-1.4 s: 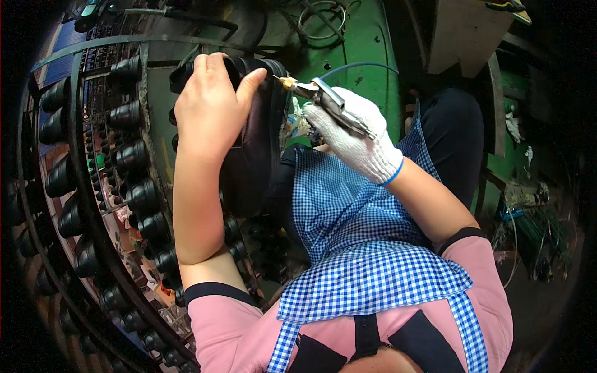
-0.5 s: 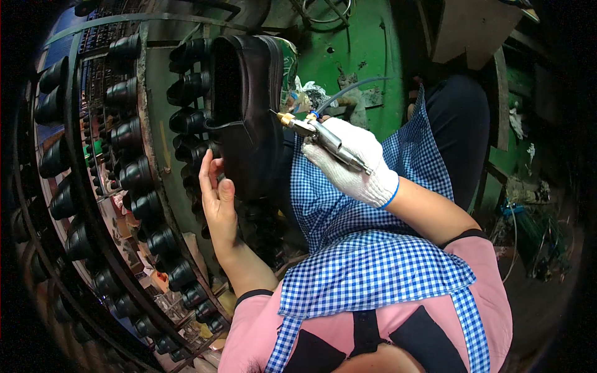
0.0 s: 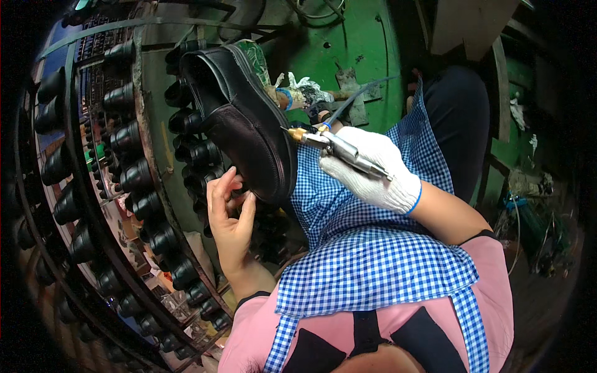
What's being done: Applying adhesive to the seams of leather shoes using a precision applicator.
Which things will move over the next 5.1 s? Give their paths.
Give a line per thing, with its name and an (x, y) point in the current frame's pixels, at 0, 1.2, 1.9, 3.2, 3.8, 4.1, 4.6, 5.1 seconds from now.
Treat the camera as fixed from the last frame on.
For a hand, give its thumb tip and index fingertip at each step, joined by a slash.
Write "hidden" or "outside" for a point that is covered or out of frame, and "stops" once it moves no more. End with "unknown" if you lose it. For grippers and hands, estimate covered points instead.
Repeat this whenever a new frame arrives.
metal adhesive applicator gun: (340, 149) (386, 130) (322, 68) (290, 153) (303, 177) (313, 165) (335, 96) (336, 58)
black leather shoe: (243, 123) (251, 98) (240, 90) (225, 111) (229, 116) (231, 113) (233, 106) (245, 272)
tape-wrapped swivel shoe stand: (254, 65) hidden (281, 85) (262, 84) stops
left hand: (252, 198)/(235, 168) (287, 123)/(301, 67) (258, 46)/(237, 20) (223, 41)/(202, 38) (219, 38)/(204, 45) (215, 38)/(199, 42) (270, 172)/(255, 167) (260, 292)/(250, 279)
right hand: (319, 168)/(327, 156) (361, 144)/(370, 135) (299, 80)/(307, 77) (278, 162)/(281, 147) (293, 188)/(294, 177) (301, 175)/(303, 163) (324, 111)/(321, 88) (317, 68)/(316, 41)

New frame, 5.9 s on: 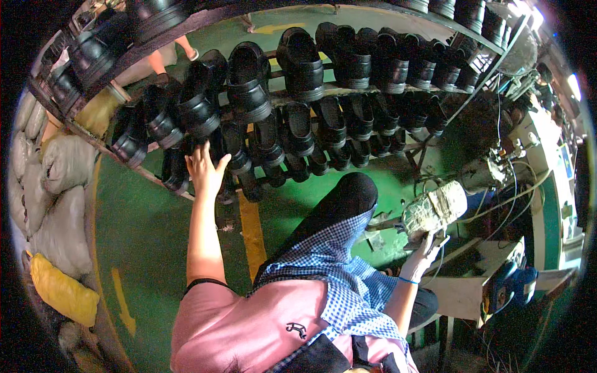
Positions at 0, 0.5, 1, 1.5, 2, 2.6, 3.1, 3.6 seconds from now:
metal adhesive applicator gun: (435, 244) (432, 243) (420, 235) (422, 273) (412, 275) (413, 286) (439, 276) (446, 241)
black leather shoe: (209, 147) (213, 174) (451, 202) (469, 225) (464, 236) (471, 251) (474, 253) (434, 212)
tape-wrapped swivel shoe stand: (434, 210) (434, 210) (434, 210) (434, 210) (441, 216) (447, 223) (455, 232) hidden
left hand: (231, 158)/(212, 142) (218, 173)/(203, 165) (393, 225)/(394, 206) (395, 223)/(426, 230) (400, 227)/(422, 240) (419, 240)/(438, 249) (455, 241)/(472, 235) (473, 196)/(476, 167)
right hand: (431, 234)/(446, 232) (422, 236)/(436, 229) (413, 227)/(430, 221) (418, 270)/(420, 259) (405, 271)/(407, 266) (407, 281)/(411, 279) (434, 270)/(438, 268) (444, 235)/(444, 234)

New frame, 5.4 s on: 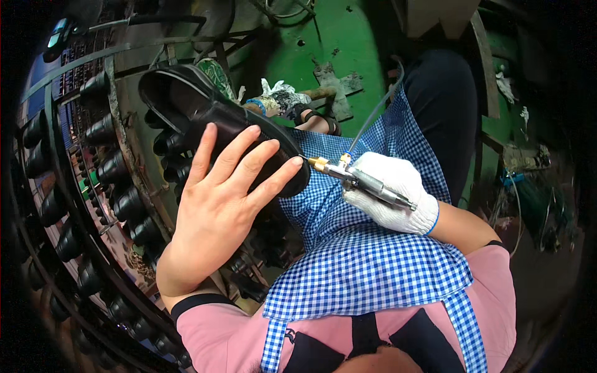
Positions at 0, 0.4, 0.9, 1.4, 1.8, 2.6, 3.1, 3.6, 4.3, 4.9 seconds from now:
metal adhesive applicator gun: (361, 181) (361, 187) (366, 183) (345, 159) (308, 131) (290, 181) (300, 197) (320, 223) (305, 154) (306, 156)
black leather shoe: (224, 126) (224, 132) (227, 144) (243, 148) (242, 153) (230, 182) (237, 180) (235, 177) (236, 172) (234, 171)
left hand: (256, 192)/(292, 161) (248, 196)/(281, 157) (258, 186)/(279, 132) (261, 160)/(235, 111) (246, 140)/(210, 112) (206, 127)/(180, 128) (195, 122)/(175, 129) (192, 119)/(173, 126) (202, 130)/(182, 144) (212, 158)/(186, 154)
right hand: (341, 197)/(347, 181) (340, 205)/(345, 186) (346, 198)/(353, 182) (325, 175)/(329, 156) (289, 151)/(291, 135) (281, 192)/(282, 183) (292, 209)/(292, 199) (315, 235)/(315, 221) (293, 177)/(283, 152) (296, 182)/(283, 155)

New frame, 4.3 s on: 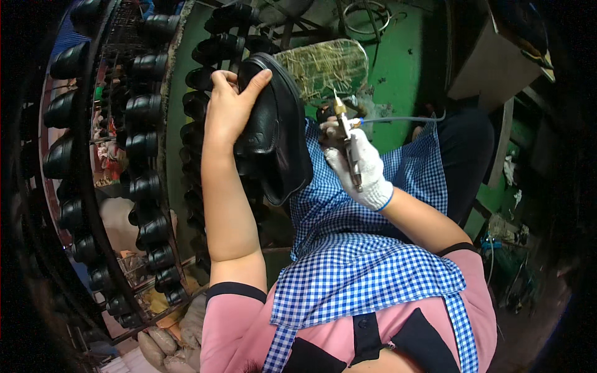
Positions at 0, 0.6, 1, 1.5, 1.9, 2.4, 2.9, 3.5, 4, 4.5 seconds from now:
metal adhesive applicator gun: (348, 140) (345, 144) (347, 144) (387, 116) (390, 110) (372, 130) (369, 111) (379, 113) (393, 88) (395, 87)
black leather shoe: (273, 129) (275, 125) (279, 124) (271, 121) (273, 126) (267, 127) (272, 129) (257, 202) (226, 251) (217, 228)
left hand: (270, 72)/(231, 80) (265, 101)/(237, 87) (271, 166)/(266, 102) (263, 141)/(257, 109) (259, 142)/(258, 112) (253, 142)/(250, 112) (259, 152)/(257, 131) (246, 214)/(236, 196) (224, 266)/(208, 252) (200, 234)/(202, 236)
right hand: (326, 156)/(330, 129) (323, 163)/(324, 134) (325, 164)/(326, 134) (377, 126)/(380, 103) (377, 113)/(377, 98) (359, 136)/(354, 124) (348, 124)/(345, 104) (368, 119)/(362, 107) (378, 95)/(374, 84) (384, 94)/(383, 75)

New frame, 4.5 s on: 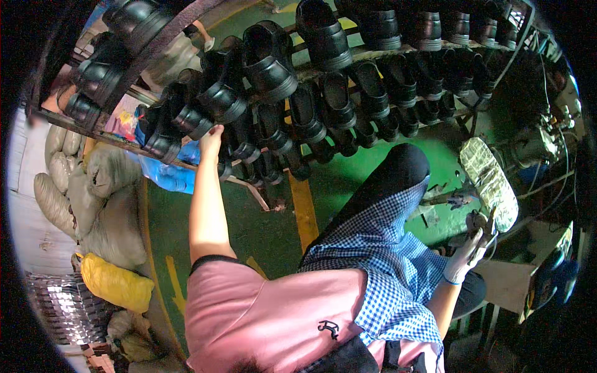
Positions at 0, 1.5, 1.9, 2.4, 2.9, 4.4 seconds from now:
metal adhesive applicator gun: (485, 233) (489, 223) (467, 223) (466, 267) (472, 263) (499, 263)
black leather shoe: (220, 160) (512, 180) (509, 187) (506, 194) (504, 198) (518, 217)
tape-wrapped swivel shoe stand: (489, 184) (489, 184) (489, 184) (490, 183) (492, 180) (504, 192)
left hand: (222, 127)/(220, 128) (475, 220)/(479, 204) (448, 212)/(480, 220) (464, 213)/(484, 227) (467, 219)/(484, 229) (518, 222)/(539, 210)
right hand: (480, 230)/(486, 218) (480, 213)/(500, 208) (464, 218)/(467, 217) (465, 264)/(461, 255) (468, 261)/(468, 252) (498, 255)/(499, 253)

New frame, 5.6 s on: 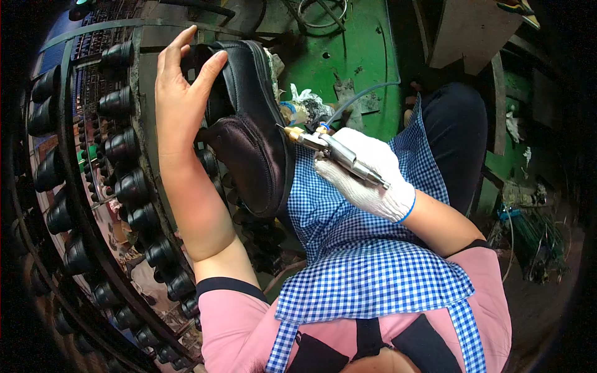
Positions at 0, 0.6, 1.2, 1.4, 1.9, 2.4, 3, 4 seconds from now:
metal adhesive applicator gun: (336, 152) (337, 152) (354, 169) (363, 176) (389, 184) (391, 149) (336, 78) (309, 145)
black leather shoe: (247, 129) (251, 123) (252, 125) (252, 128) (261, 122) (267, 106) (250, 108) (239, 127)
tape-wrapped swivel shoe stand: (274, 73) (284, 68) (268, 69) (260, 71) (252, 73) (272, 86) (296, 102) (287, 90)
left hand: (222, 54)/(191, 29) (239, 203)/(220, 171) (258, 206)/(277, 179) (267, 205)/(292, 172) (293, 185)/(314, 125) (310, 128)/(298, 70) (276, 53)/(244, 47) (239, 37)/(209, 56)
right hand: (317, 166)/(324, 151) (315, 170)/(323, 155) (332, 184)/(342, 173) (343, 191)/(352, 179) (365, 197)/(373, 183) (364, 162)/(373, 152) (309, 88)/(318, 82) (292, 153)/(299, 141)

